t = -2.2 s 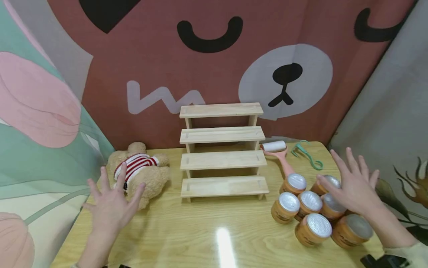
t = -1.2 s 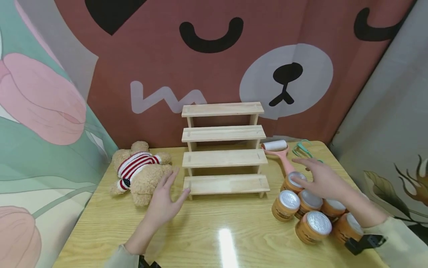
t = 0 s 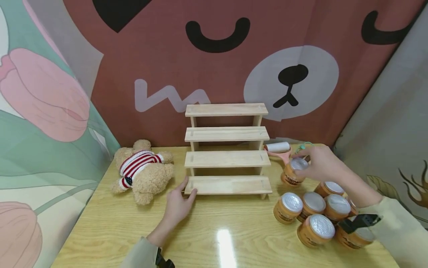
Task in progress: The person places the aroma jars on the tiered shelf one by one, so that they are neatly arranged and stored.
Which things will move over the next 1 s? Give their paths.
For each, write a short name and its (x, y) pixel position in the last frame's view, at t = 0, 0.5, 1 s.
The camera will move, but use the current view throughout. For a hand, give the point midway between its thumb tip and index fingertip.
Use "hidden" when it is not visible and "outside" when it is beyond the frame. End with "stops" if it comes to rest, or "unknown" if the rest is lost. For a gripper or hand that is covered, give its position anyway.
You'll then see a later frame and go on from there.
orange aroma jar: (295, 171) (286, 142) (262, 124)
right hand: (295, 165) (287, 132) (265, 115)

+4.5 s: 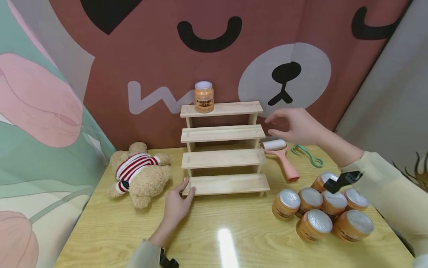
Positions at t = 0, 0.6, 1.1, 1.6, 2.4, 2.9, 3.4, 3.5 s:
orange aroma jar: (286, 205) (286, 205) (286, 205) (284, 203) (285, 181) (282, 154) (279, 122) (278, 117)

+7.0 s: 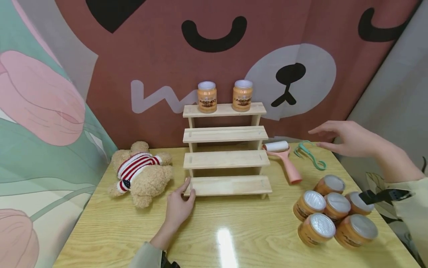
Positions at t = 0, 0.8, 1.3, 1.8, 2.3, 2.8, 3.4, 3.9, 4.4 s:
orange aroma jar: (329, 187) (329, 187) (329, 187) (325, 183) (314, 157) (290, 137) (254, 128) (228, 128) (213, 124)

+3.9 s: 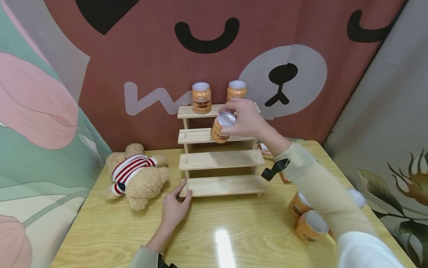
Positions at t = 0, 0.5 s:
orange aroma jar: (223, 128) (208, 125)
right hand: (222, 121) (207, 119)

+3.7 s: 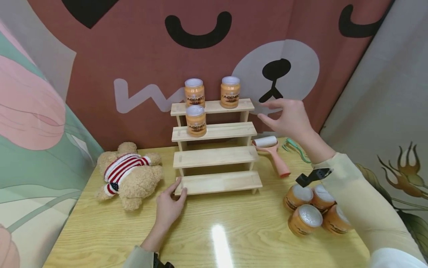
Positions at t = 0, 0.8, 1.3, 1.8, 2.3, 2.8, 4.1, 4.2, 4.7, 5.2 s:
orange aroma jar: (344, 193) (344, 193) (344, 193) (344, 193) (344, 193) (344, 193) (320, 158) (316, 154) (292, 141) (272, 132)
right hand: (263, 110) (302, 129) (318, 147) (328, 162) (331, 173) (337, 181) (322, 149) (317, 144) (292, 130) (271, 121)

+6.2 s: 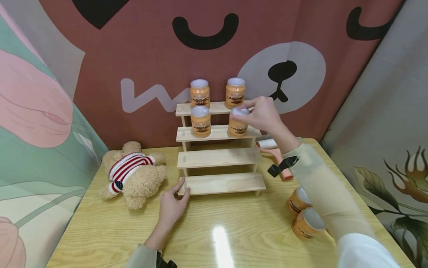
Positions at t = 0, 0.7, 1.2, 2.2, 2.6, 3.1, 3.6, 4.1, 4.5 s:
right hand: (236, 114) (235, 112) (236, 113) (259, 116) (280, 131) (298, 154) (299, 180) (299, 194) (300, 197)

